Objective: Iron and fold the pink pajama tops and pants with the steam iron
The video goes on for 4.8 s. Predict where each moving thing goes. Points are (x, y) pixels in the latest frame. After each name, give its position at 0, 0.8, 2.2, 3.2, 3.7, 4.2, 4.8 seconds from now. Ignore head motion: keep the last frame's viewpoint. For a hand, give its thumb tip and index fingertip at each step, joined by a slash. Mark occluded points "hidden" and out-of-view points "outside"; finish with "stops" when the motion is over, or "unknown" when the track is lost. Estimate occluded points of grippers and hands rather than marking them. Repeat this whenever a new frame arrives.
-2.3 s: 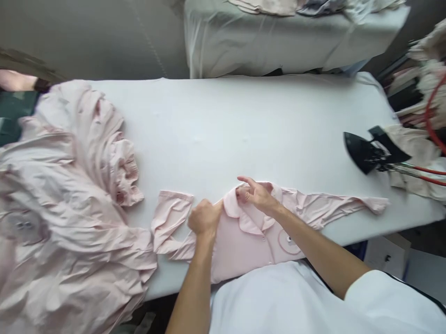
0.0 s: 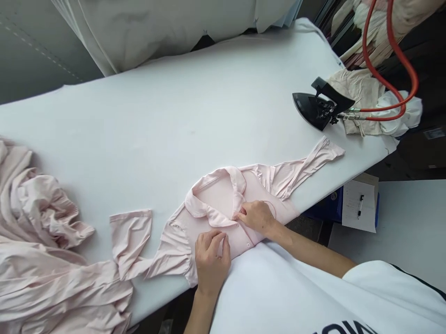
black steam iron with red hoses: (318, 107) (307, 107) (199, 208) (235, 179) (193, 176) (248, 191) (264, 183)
pink pajama top with heart patch: (226, 218) (227, 202) (196, 224) (221, 204) (203, 206) (222, 224) (226, 219)
left hand: (224, 240)/(228, 238) (214, 170)/(205, 165) (185, 186)/(187, 187) (209, 165)/(205, 165) (156, 193)/(156, 195) (215, 219)/(212, 226) (231, 222)/(233, 222)
right hand: (234, 218)/(244, 219) (302, 92)/(313, 105) (173, 223)/(198, 220) (227, 191)/(242, 182) (178, 193)/(199, 180) (236, 201)/(257, 196) (265, 200)/(279, 189)

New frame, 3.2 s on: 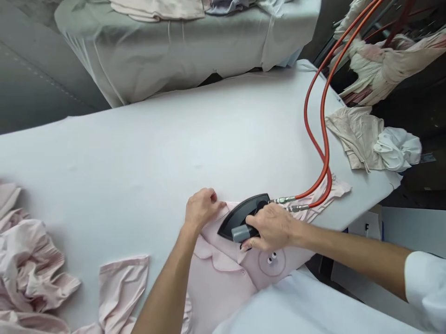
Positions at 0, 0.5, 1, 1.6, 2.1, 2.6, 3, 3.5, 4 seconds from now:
black steam iron with red hoses: (244, 219) (196, 216) (258, 242) (276, 227) (267, 250) (263, 246) (286, 197) (312, 170) (312, 170)
pink pajama top with heart patch: (233, 262) (214, 265) (231, 278) (235, 268) (235, 268) (233, 272) (244, 266) (241, 286) (241, 287)
left hand: (218, 204)/(213, 204) (160, 242)/(159, 242) (222, 266)/(218, 275) (240, 272)/(242, 271) (241, 269)/(243, 271) (242, 289)/(244, 283) outside outside outside
right hand: (239, 243)/(254, 227) (186, 247)/(207, 226) (252, 263)/(272, 251) (281, 255)/(294, 240) (266, 285)/(277, 264) (262, 281)/(273, 261) (285, 203)/(293, 200) (302, 298)/(304, 292) (268, 311)/(269, 297)

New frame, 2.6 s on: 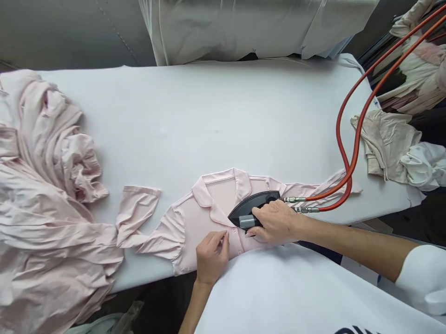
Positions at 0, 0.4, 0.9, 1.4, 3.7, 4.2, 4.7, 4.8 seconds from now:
black steam iron with red hoses: (254, 211) (287, 177) (320, 158) (320, 158) hidden hidden hidden hidden
pink pajama top with heart patch: (222, 224) (232, 224) (226, 235) (226, 237) (237, 222) outside hidden hidden
left hand: (226, 235)/(229, 232) (200, 272)/(203, 279) (189, 299)/(196, 301) (202, 281)/(206, 279) (196, 281)/(194, 276) unknown
right hand: (246, 230)/(260, 221) (284, 174)/(293, 177) (278, 261)/(281, 261) (244, 255)/(249, 249) unknown

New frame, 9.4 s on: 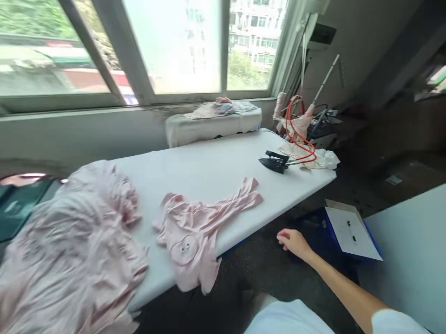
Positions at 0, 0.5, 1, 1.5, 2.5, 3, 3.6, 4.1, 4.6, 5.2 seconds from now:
black steam iron with red hoses: (275, 162) (275, 162) (275, 162) (275, 162) (275, 162) (275, 162) (275, 162) (266, 168) (262, 176) (263, 172)
pink pajama top with heart patch: (195, 234) (191, 215) (198, 202) (205, 204) (185, 217) (180, 215) (206, 209) (205, 238) (196, 239) (190, 213)
right hand: (279, 237)/(279, 241) (257, 194)/(258, 195) (255, 177)/(255, 180) (245, 175)/(247, 176) (243, 176)/(244, 179) (236, 173)/(234, 176) (248, 182)/(243, 177) (258, 161)/(264, 162) (247, 169)/(255, 171) (247, 173)/(251, 173)

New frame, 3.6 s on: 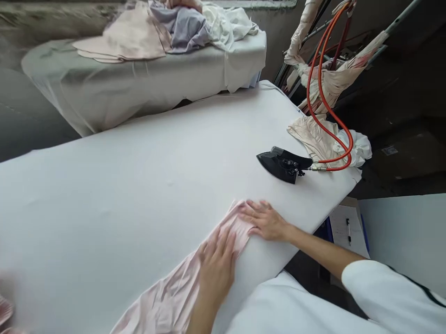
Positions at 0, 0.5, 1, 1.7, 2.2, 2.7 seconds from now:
black steam iron with red hoses: (282, 164) (275, 176) (269, 193) (272, 185) (301, 171) (301, 171)
pink pajama top with heart patch: (178, 297) (185, 299) (169, 327) outside (258, 276) (169, 214)
left hand: (230, 256)/(235, 241) (162, 279)/(154, 277) (141, 312)/(143, 318) outside outside unknown
right hand: (250, 224)/(241, 211) (269, 180)/(276, 176) (250, 205)/(264, 202) (251, 220)/(257, 213) unknown

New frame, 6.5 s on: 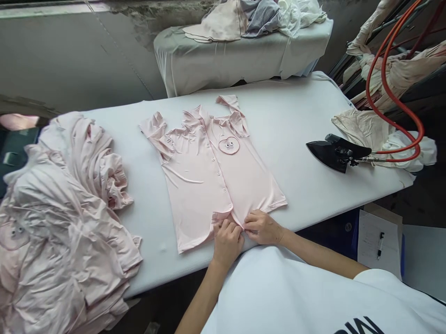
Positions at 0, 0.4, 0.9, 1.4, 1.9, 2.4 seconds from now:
black steam iron with red hoses: (334, 153) (334, 153) (334, 153) (334, 153) (335, 153) (237, 227)
pink pajama top with heart patch: (216, 178) (220, 179) (216, 177) (218, 173) (219, 167) (214, 174)
left hand: (238, 233)/(241, 235) (184, 243)/(181, 251) (245, 239)/(247, 221) (233, 228)/(235, 226) (236, 234)/(240, 226) (213, 265)/(215, 260)
right hand: (250, 229)/(247, 232) (237, 226)/(230, 227) (278, 197)/(287, 202) (243, 232)/(237, 229) (330, 140)/(337, 144) (223, 248)/(238, 237)

